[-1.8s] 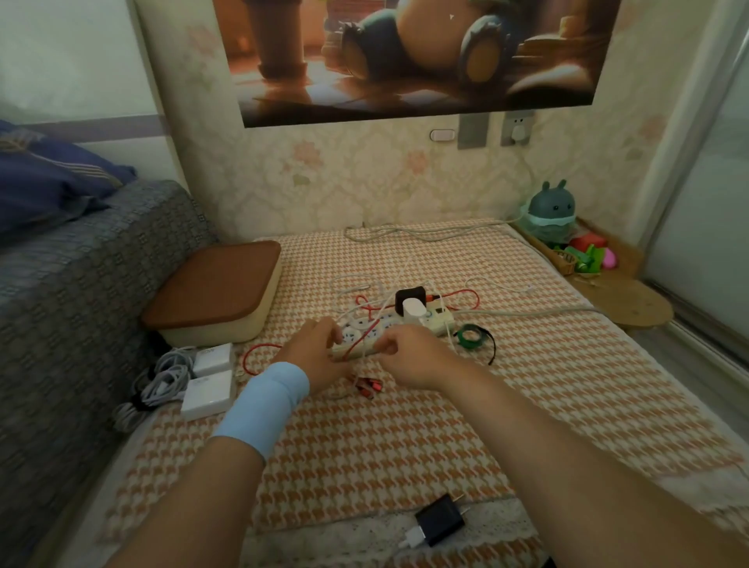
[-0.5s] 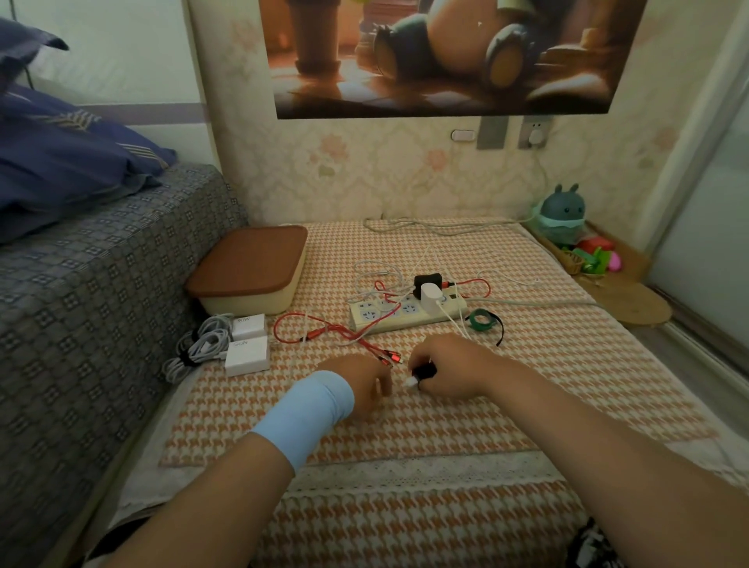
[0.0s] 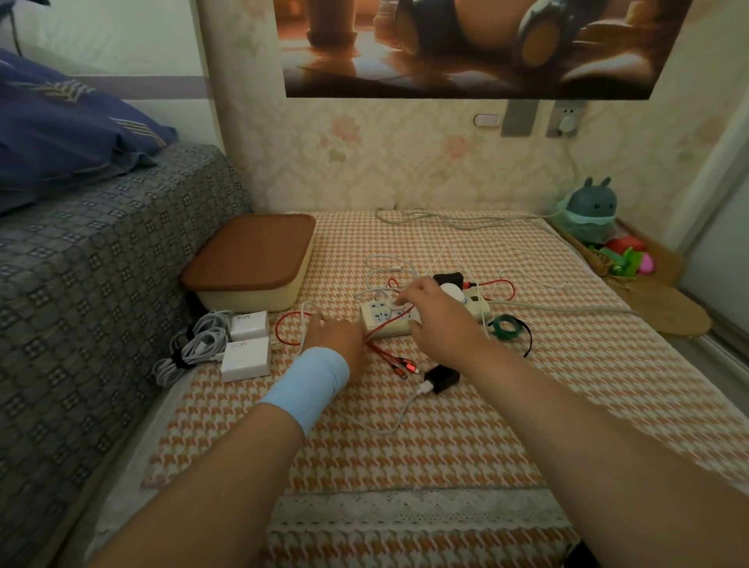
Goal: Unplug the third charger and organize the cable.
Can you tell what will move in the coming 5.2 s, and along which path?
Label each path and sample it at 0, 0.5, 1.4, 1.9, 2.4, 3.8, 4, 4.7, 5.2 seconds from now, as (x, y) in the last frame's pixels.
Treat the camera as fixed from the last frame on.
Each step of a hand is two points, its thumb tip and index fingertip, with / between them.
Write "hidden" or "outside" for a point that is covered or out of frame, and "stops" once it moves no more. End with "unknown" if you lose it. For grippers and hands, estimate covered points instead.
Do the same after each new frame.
black charger with white cable: (438, 379) (436, 378) (404, 379) stops
red multi-head charging cable: (380, 330) (368, 319) (358, 333) (346, 313) (342, 327) (361, 309) (354, 321) (387, 284) (353, 310)
left hand: (362, 347)/(359, 335) (359, 355)/(350, 364) (330, 307)/(330, 329) (278, 239)/(261, 283) (263, 228)/(241, 276) (346, 310)/(320, 298) (347, 319)/(323, 312) (356, 314)/(358, 314) (291, 277)/(295, 283)
right hand: (412, 320)/(397, 301) (397, 291)/(397, 301) (360, 320)/(348, 312) (379, 267)/(368, 264) (352, 296)/(351, 298) (369, 286)/(371, 287) (352, 313)/(356, 318) (421, 274)/(435, 234) (367, 308)/(361, 291)

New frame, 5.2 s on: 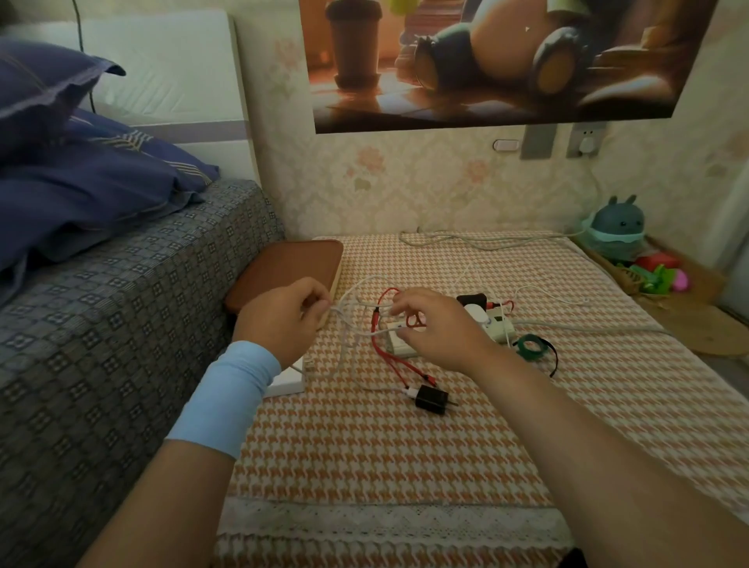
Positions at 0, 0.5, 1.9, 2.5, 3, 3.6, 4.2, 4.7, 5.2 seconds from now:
black charger with white cable: (428, 398) (426, 400) (420, 394) (417, 391) (413, 388) (415, 392) (416, 395) (416, 398) (407, 408)
red multi-head charging cable: (382, 330) (382, 316) (376, 340) (371, 329) (364, 330) (367, 335) stops
left hand: (326, 301)/(329, 307) (305, 369)/(289, 385) (355, 345)/(372, 308) (289, 336)/(292, 344) (283, 255)/(283, 285) (259, 346)/(259, 353) (356, 350)/(372, 294) (338, 307)/(347, 307) (346, 341)/(339, 354)
right hand: (394, 329)/(389, 313) (437, 302)/(427, 303) (370, 331)/(368, 337) (399, 358)/(402, 336) (359, 330)/(363, 337) (394, 294)/(402, 309) (365, 308)/(364, 353) (384, 305)/(364, 333) (396, 324)/(393, 352)

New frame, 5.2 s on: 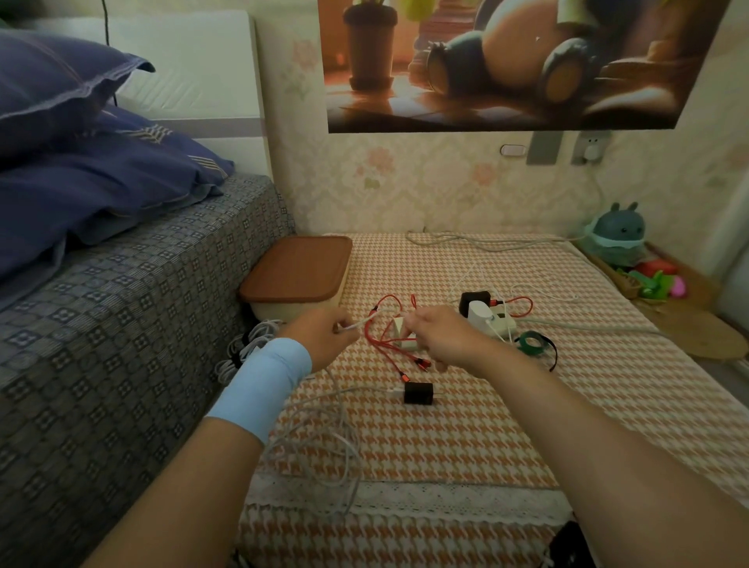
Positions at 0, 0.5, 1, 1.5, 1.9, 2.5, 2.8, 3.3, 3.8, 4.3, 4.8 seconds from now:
black charger with white cable: (415, 392) (389, 389) (499, 354) (547, 373) (501, 344) (486, 354) (487, 357) (515, 328) (528, 333) (507, 331) (496, 366)
left hand: (359, 329)/(352, 341) (360, 350)/(357, 364) (410, 359)/(396, 371) (436, 288)/(450, 296) (435, 285)/(446, 295) (441, 280)/(459, 297) (456, 282)/(472, 297) (437, 324)/(448, 317) (338, 337)/(339, 325) (475, 335)/(478, 354) (451, 302)/(459, 320)
right hand: (407, 314)/(404, 340) (384, 397)/(397, 391) (481, 323)/(475, 339) (496, 335)/(495, 356) (497, 367)/(508, 372) (449, 338)/(463, 357) (445, 321)/(459, 341) (508, 283)/(499, 292) (518, 298)/(513, 309) (489, 285)/(480, 296) (433, 329)/(467, 356)

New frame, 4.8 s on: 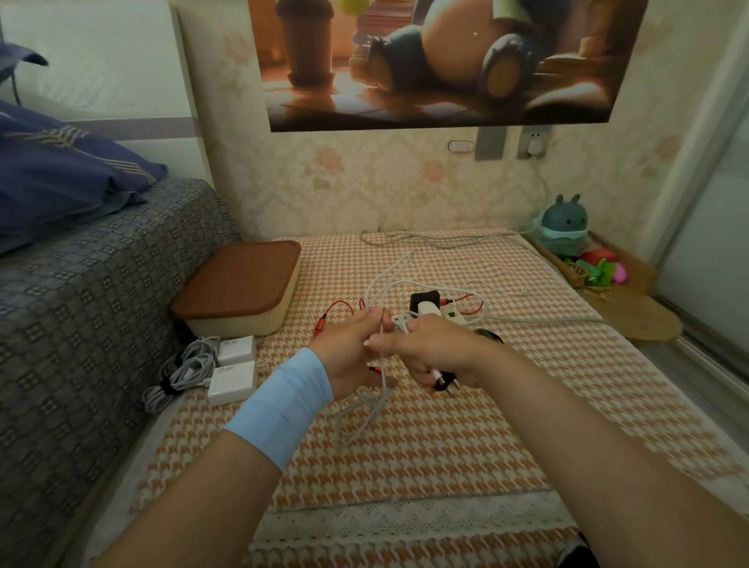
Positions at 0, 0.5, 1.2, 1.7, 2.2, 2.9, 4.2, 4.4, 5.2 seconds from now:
black charger with white cable: (435, 374) (422, 358) (435, 323) (437, 337) (426, 346) (429, 331) (425, 328) (430, 329) (419, 341)
left hand: (388, 309)/(397, 327) (386, 301)/(393, 304) (368, 344)/(384, 334) (384, 305)/(399, 326) (385, 326)/(380, 308) (329, 308)/(327, 302) (349, 317)/(349, 339) (353, 346)/(373, 325) (361, 323)/(340, 345)
right hand: (367, 340)/(404, 366) (375, 316)/(392, 341) (426, 269)/(419, 283) (395, 291)/(400, 308) (389, 305)/(394, 325) (420, 288)/(403, 297) (419, 280)/(404, 288) (419, 285)/(404, 294) (387, 302)/(371, 311)

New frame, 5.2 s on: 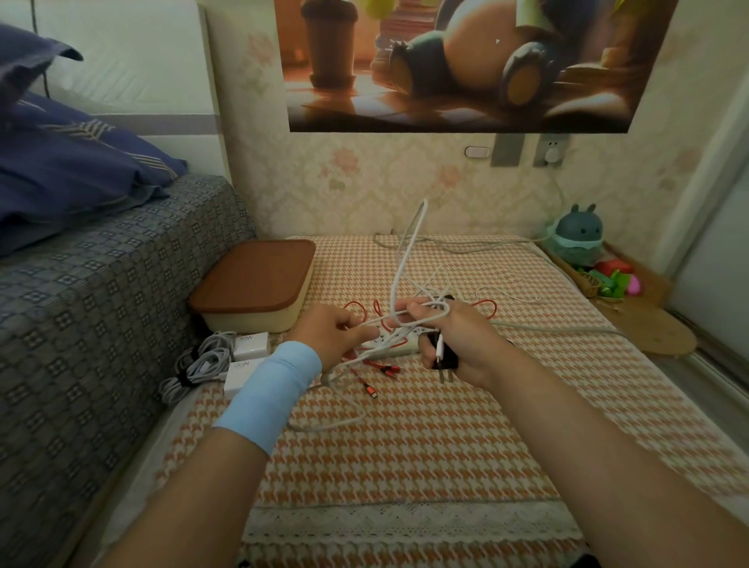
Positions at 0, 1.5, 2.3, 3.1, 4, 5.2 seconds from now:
black charger with white cable: (438, 344) (439, 340) (434, 365) (446, 342) (439, 337) (446, 337)
left hand: (380, 324)/(358, 345) (410, 342)/(416, 323) (400, 310)/(407, 310) (403, 357)/(409, 354) (413, 359)/(410, 378) (372, 332)/(381, 324)
right hand: (407, 305)/(392, 313) (415, 296)/(400, 304) (384, 317)/(383, 363) (423, 308)/(425, 319) (416, 298)/(413, 306) (428, 309)/(422, 316)

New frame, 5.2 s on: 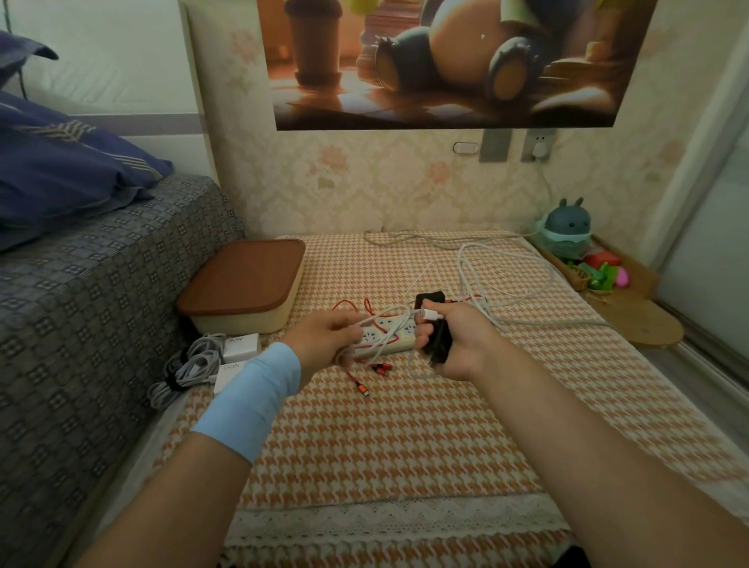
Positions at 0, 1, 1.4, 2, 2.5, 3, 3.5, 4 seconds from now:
black charger with white cable: (435, 334) (471, 327) (424, 344) (425, 340) (403, 362) (397, 343) (413, 367) (422, 384)
left hand: (362, 330)/(371, 322) (323, 368)/(355, 354) (388, 368)/(378, 392) (389, 347)/(399, 361) (370, 312)/(389, 319) (357, 311)/(376, 322) (331, 317)/(342, 325) (377, 334)/(352, 386)
right hand: (417, 306)/(412, 313) (472, 308)/(463, 305) (399, 321)/(395, 329) (398, 299)/(393, 320) (360, 352)/(374, 366) (370, 361)/(376, 358) (410, 385)/(403, 369) (375, 348)/(399, 376)

